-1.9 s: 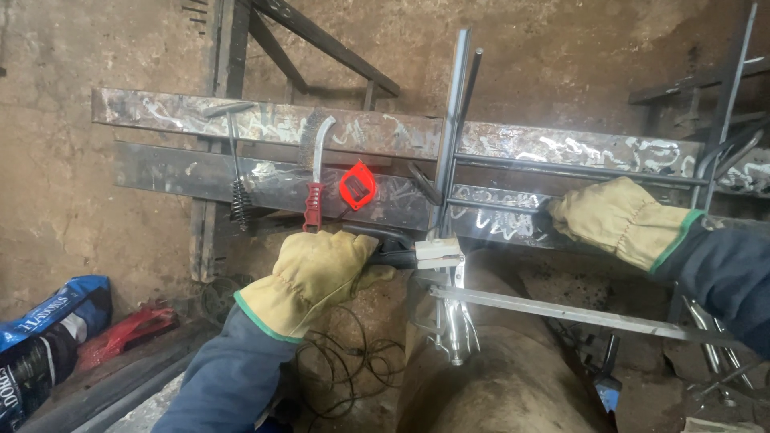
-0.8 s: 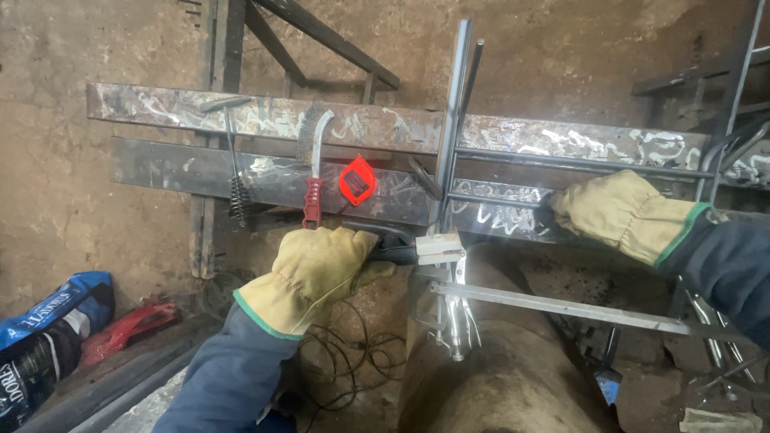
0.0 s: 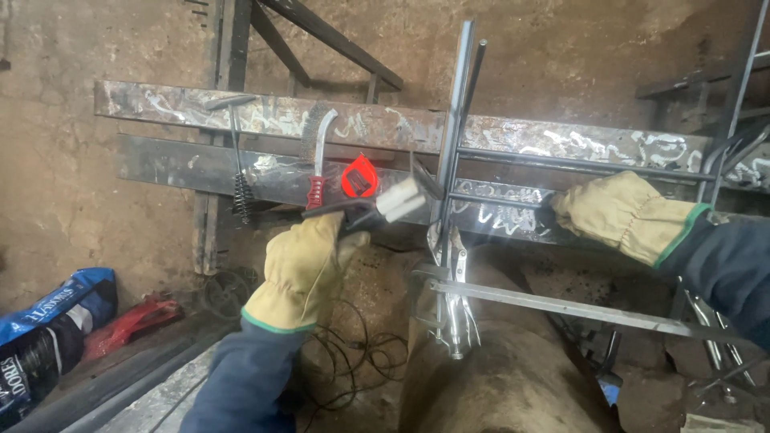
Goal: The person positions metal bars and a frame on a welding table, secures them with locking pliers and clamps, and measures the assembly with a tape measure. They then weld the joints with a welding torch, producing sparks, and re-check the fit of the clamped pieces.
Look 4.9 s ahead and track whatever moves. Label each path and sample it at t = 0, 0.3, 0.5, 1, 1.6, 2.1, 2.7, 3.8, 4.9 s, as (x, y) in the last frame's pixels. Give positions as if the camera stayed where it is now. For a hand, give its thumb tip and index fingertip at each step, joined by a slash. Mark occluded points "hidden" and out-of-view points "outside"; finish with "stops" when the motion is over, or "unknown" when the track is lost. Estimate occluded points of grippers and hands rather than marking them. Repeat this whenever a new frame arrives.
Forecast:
black welding electrode holder with white jaws: (367, 213) (367, 198) (367, 195) (368, 197) (369, 195) (370, 259) (409, 263) (413, 259) (420, 256)
left hand: (365, 239)/(355, 223) (363, 218)/(349, 203) (363, 214)/(348, 201) (367, 219)/(349, 207) (361, 221)/(341, 207) (341, 271)/(355, 243) (395, 281)/(382, 252) (374, 266)/(373, 250) (364, 285)/(374, 255)
right hand: (573, 212)/(560, 207) (567, 210)/(553, 205) (569, 213)/(556, 203) (572, 214)/(569, 213) (575, 215)/(567, 214) (567, 216)/(566, 206) (587, 231)/(582, 223) (586, 276)/(587, 269) (573, 207)/(584, 220)

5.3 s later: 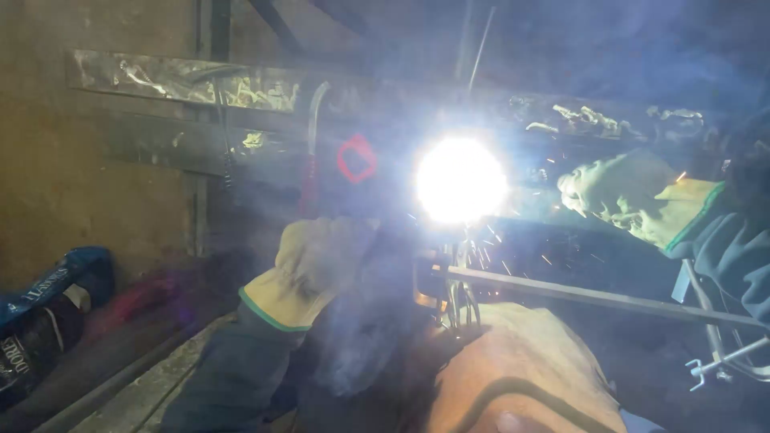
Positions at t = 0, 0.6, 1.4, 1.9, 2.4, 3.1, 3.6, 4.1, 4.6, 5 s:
black welding electrode holder with white jaws: (403, 237) (394, 246) (371, 243) (341, 239) (278, 132) (294, 127) (306, 134) (306, 135) (308, 212) (308, 212)
red tape measure: (356, 159) (356, 159) (356, 159) (356, 159) (356, 159) (356, 159) (356, 159) (356, 159) (342, 179) (280, 267)
left hand: (343, 272)/(352, 233) (348, 263)/(363, 231) (344, 260)/(350, 239) (350, 261)/(344, 226) (324, 148)/(296, 147) (348, 190)/(319, 151) (341, 174)/(330, 156) (338, 165)/(330, 151) (345, 199)/(330, 179) (300, 285)/(262, 253)
right hand: (567, 194)/(579, 205) (590, 210)/(602, 216) (643, 218)/(651, 216) unknown

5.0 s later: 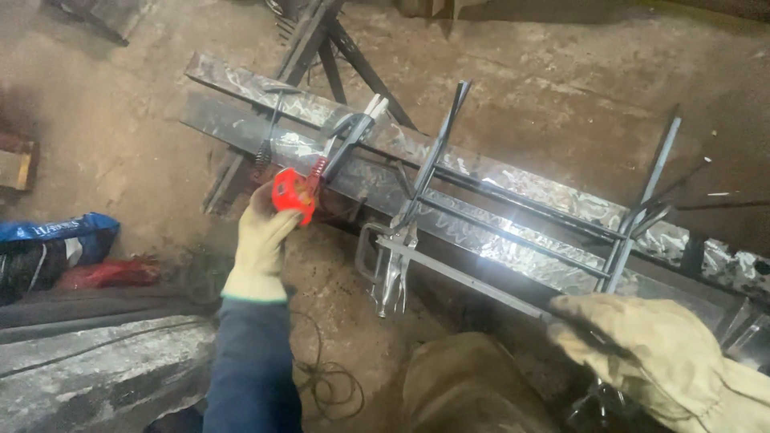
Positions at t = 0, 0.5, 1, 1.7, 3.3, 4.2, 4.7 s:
red tape measure: (292, 196) (418, 426) outside (385, 334) (507, 381) (494, 368) (494, 371)
left hand: (300, 213)/(285, 182) outside/(409, 380) outside/(419, 400) (395, 330)/(386, 330) (516, 388)/(507, 380) (515, 381)/(501, 369) (505, 380)/(490, 361)
right hand: (586, 342)/(558, 300) outside/(459, 417) (520, 376)/(515, 367) (500, 249)/(497, 239) (507, 207)/(488, 233) (464, 245)/(450, 227) (469, 249)/(463, 225)

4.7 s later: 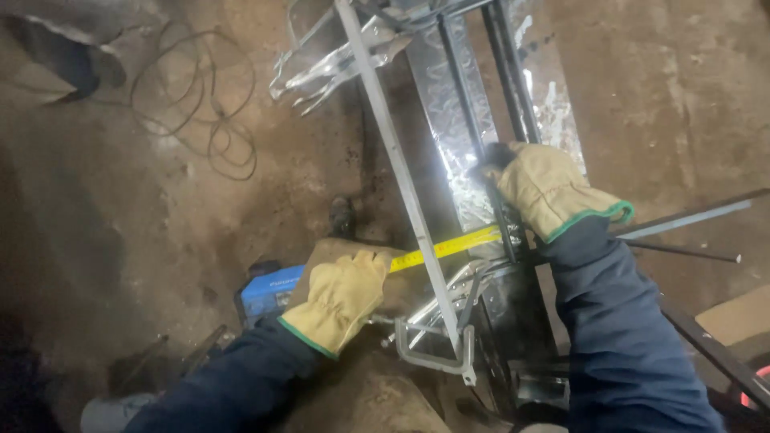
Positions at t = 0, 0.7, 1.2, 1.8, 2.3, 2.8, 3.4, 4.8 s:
red tape measure: (378, 269) (376, 251) (373, 253) (341, 247) (304, 249) outside outside outside
left hand: (378, 283)/(384, 261) (373, 270)/(382, 242) (376, 267)/(385, 241) (350, 260)/(355, 231) (322, 222)/(316, 212) outside outside outside
right hand: (481, 172)/(501, 151) (479, 161)/(508, 131) (481, 159)/(499, 136) (488, 140)/(502, 116) (528, 128)/(543, 113) (556, 145)/(573, 127) (555, 131)/(570, 125) (562, 129)/(558, 138)

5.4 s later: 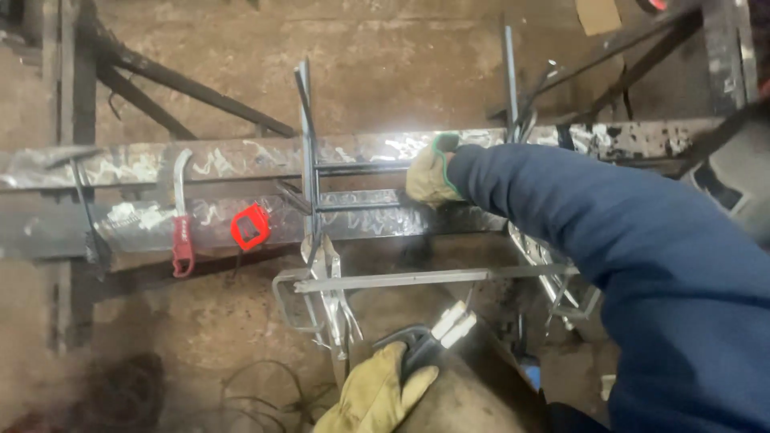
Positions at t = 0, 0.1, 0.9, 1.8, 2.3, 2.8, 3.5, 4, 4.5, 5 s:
black welding electrode holder with white jaws: (427, 348) (430, 317) (453, 265) (471, 268) stops
left hand: (434, 348)/(421, 313) (440, 333)/(422, 307) (467, 283)/(455, 270) (482, 282)/(466, 258) (485, 283)/(463, 268) (487, 281)/(468, 259) (491, 279)/(471, 264) (484, 284)/(476, 268) (482, 281)/(471, 259) (486, 274)/(466, 267)
right hand: (405, 201)/(411, 194) (422, 182)/(425, 177) (453, 148)/(450, 153) (438, 156)/(441, 161) (449, 157)/(448, 163) (449, 158)/(449, 163) (421, 181)/(415, 183) (434, 180)/(430, 182) (453, 204)/(451, 207) (462, 218)/(461, 221)

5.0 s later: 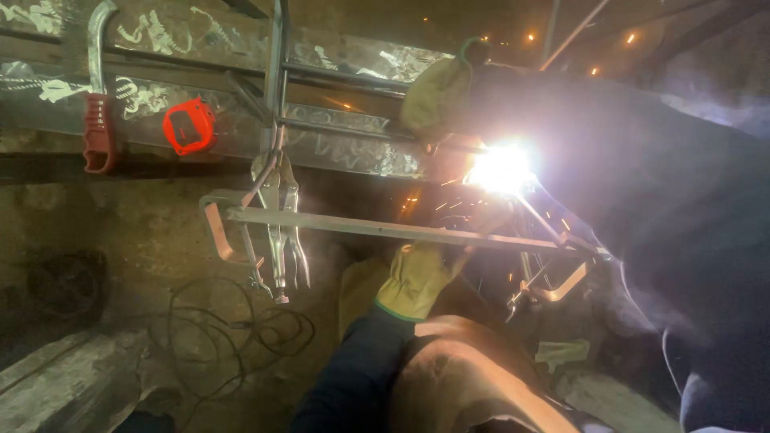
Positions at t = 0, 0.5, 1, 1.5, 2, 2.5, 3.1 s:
left hand: (470, 249)/(449, 236) (455, 254)/(454, 236) (465, 256)/(452, 223) stops
right hand: (455, 179)/(453, 182) (463, 187)/(462, 191) (429, 116)/(430, 126) (447, 110)/(450, 119) (461, 130)/(452, 139) (467, 135)/(461, 139) (467, 129)/(463, 132)

